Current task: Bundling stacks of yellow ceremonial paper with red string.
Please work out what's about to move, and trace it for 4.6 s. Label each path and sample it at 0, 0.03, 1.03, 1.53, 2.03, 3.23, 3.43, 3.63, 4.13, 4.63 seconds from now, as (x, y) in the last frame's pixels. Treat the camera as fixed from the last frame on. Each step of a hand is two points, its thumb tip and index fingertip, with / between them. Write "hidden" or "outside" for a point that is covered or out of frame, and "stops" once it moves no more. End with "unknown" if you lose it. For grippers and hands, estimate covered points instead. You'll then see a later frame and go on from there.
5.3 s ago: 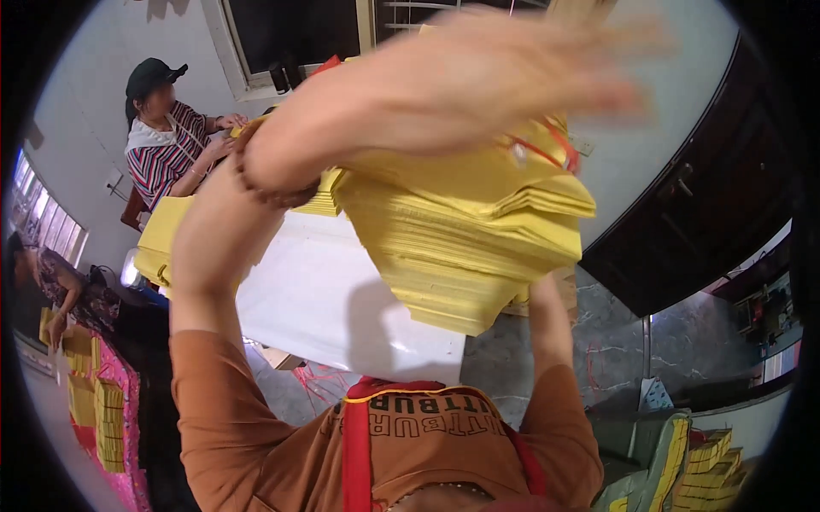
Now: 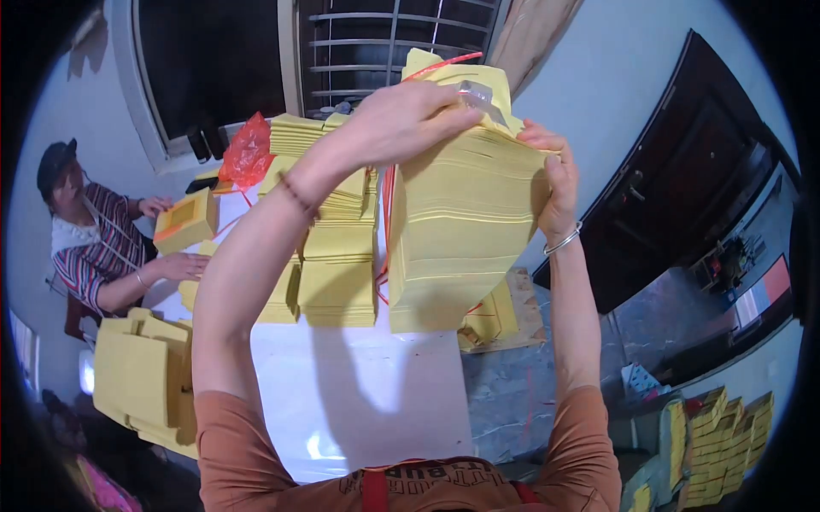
tall bundle of yellow ceremonial paper: (459, 211) (457, 210) (452, 204) (448, 212) (422, 216) (403, 212) stops
red plastic string: (388, 179) (388, 179) (388, 179) (388, 179) (388, 179) (391, 125) (402, 127) (404, 142) (400, 122) (396, 117)
left hand: (478, 106)/(464, 98) (466, 103)/(454, 99) (411, 92)/(421, 91) (407, 131)/(428, 122) (367, 110)/(383, 99) (403, 65)/(409, 78) (396, 71)/(410, 87) (409, 117)/(420, 127) (394, 114)/(398, 124) (348, 73)/(346, 80)
right hand: (555, 153)/(531, 140) (550, 156)/(528, 141) (526, 162)/(516, 141) (520, 82)/(514, 111) (441, 199)/(424, 128) (437, 211)/(419, 137) (436, 209)/(418, 135) (441, 207)/(424, 134) (438, 208)/(423, 132) (410, 208)/(392, 133)

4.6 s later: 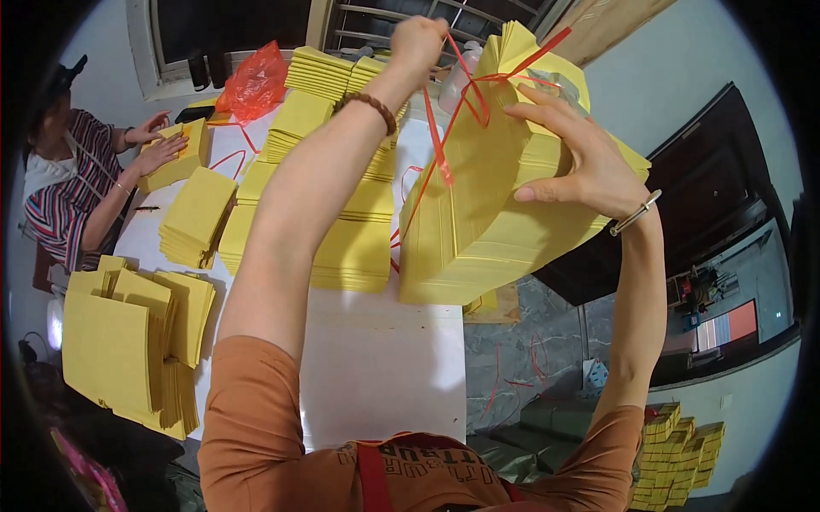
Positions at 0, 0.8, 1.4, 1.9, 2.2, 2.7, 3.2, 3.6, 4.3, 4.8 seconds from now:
tall bundle of yellow ceremonial paper: (493, 192) (495, 186) (489, 190) (494, 197) (509, 202) (515, 206) (506, 192) (489, 179) (503, 193) (503, 217)
red plastic string: (471, 82) (481, 86) (468, 106) (451, 205) (392, 334) (422, 345) stops
left hand: (420, 19)/(414, 26) (431, 70)/(432, 65) (470, 84)/(468, 87) (420, 260)/(422, 276) (431, 419)/(443, 408) (560, 75)/(545, 57) (537, 73)/(528, 66) (535, 81)/(544, 76) (599, 79)/(576, 49) (530, 175)/(614, 126)
right hand: (508, 195)/(500, 106) (526, 200)/(518, 116) (529, 196)/(520, 113) (529, 182)/(522, 93) (540, 181)/(537, 93) (519, 187)/(521, 98) (633, 154)/(596, 127) (580, 165)/(544, 141) (625, 132)/(596, 96) (552, 212)/(568, 182)

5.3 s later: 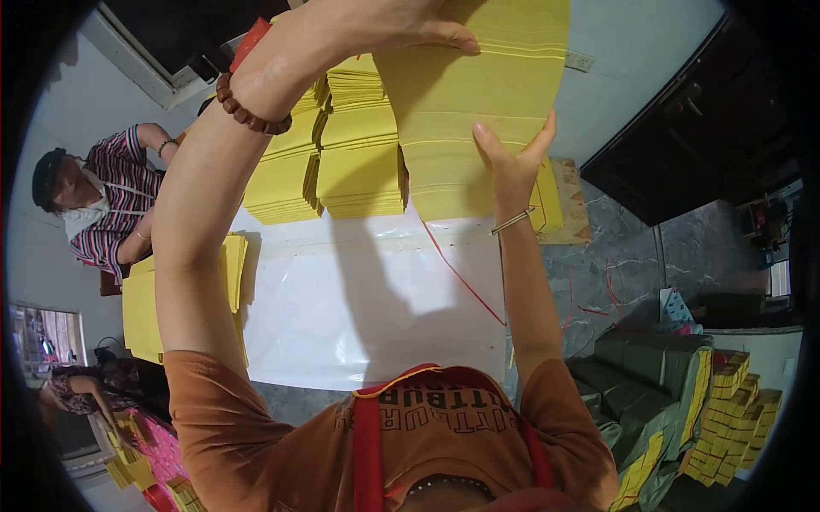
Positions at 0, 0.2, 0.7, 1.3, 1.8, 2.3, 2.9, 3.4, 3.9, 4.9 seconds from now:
tall bundle of yellow ceremonial paper: (471, 102) (470, 101) (470, 100) (472, 104) (474, 102) (481, 103) (468, 99) (472, 84) (471, 91) (462, 101)
right hand: (479, 125)/(539, 105) (479, 121)/(536, 103) (482, 120)/(532, 106) (482, 120)/(528, 105) (485, 118)/(525, 102) (495, 116)/(537, 110) (526, 102)/(545, 96) (551, 91)/(545, 97) (520, 121)/(545, 99) (489, 120)/(539, 106)

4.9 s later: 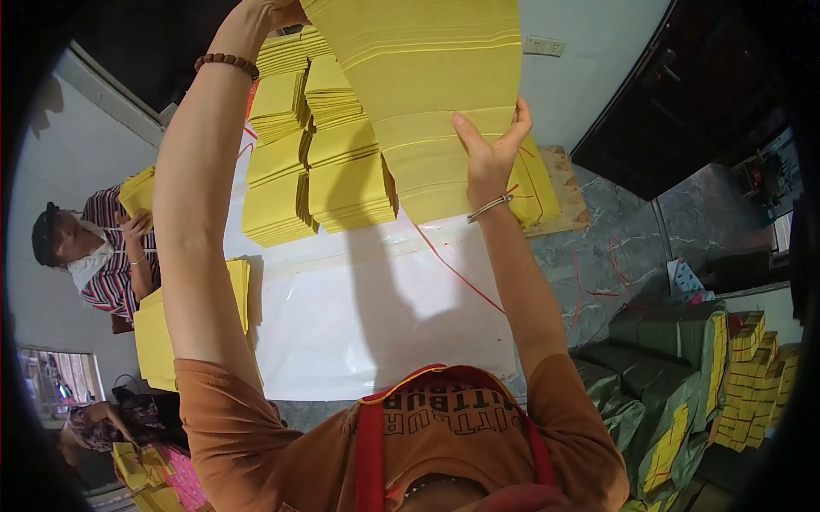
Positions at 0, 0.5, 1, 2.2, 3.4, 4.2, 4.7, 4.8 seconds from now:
tall bundle of yellow ceremonial paper: (433, 102) (438, 105) (440, 115) (443, 104) (445, 84) (451, 91) (437, 149) (437, 149)
yellow paper stack with silver foil: hidden hidden hidden hidden hidden (443, 17) (428, 7) (422, 4)
left hand: outside outside (444, 98)/(480, 42) (464, 105)/(526, 85) (471, 97)/(533, 89) outside outside outside
right hand: (460, 117)/(508, 96) (461, 118)/(506, 101) (455, 116)/(505, 97) (455, 114)/(508, 98) (463, 114)/(472, 99) (461, 126)/(477, 102) (429, 99)/(478, 74) (421, 96)/(471, 70)

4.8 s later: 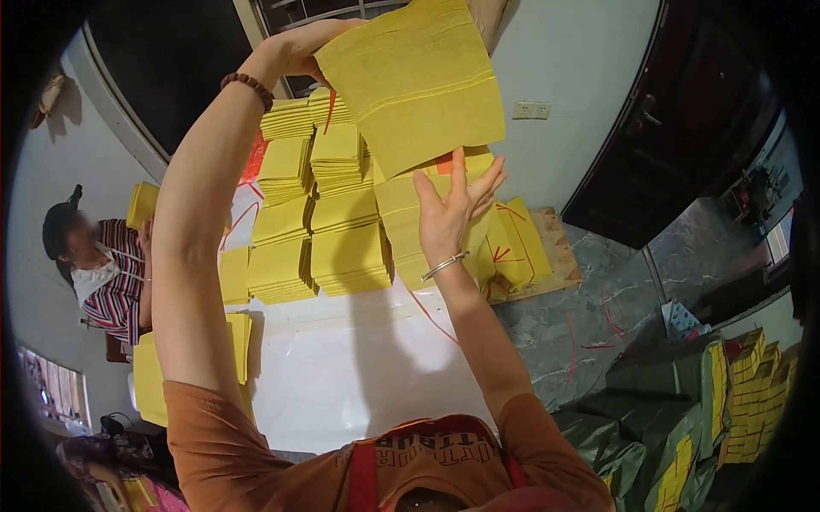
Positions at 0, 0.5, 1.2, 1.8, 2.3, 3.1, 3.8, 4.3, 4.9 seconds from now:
yellow paper stack with silver foil: (416, 87) (399, 85) (374, 79) (326, 80) (247, 246) (398, 367) (404, 362) (392, 361) (401, 378)
left hand: (371, 27)/(380, 37) (340, 21)/(351, 38) (317, 30)/(328, 39) (261, 33)/(276, 42) (172, 231)/(185, 191) (377, 411)/(372, 382) (325, 349)/(334, 341) (335, 344)/(363, 340) (341, 356)/(365, 347)
right hand: (415, 175)/(459, 149) (384, 161)/(449, 132) (466, 113)/(422, 108) (439, 101)/(392, 90) (389, 226)/(309, 244) (425, 377)/(421, 371) (456, 324)/(428, 334) (440, 324)/(415, 323) (450, 349)/(436, 334)

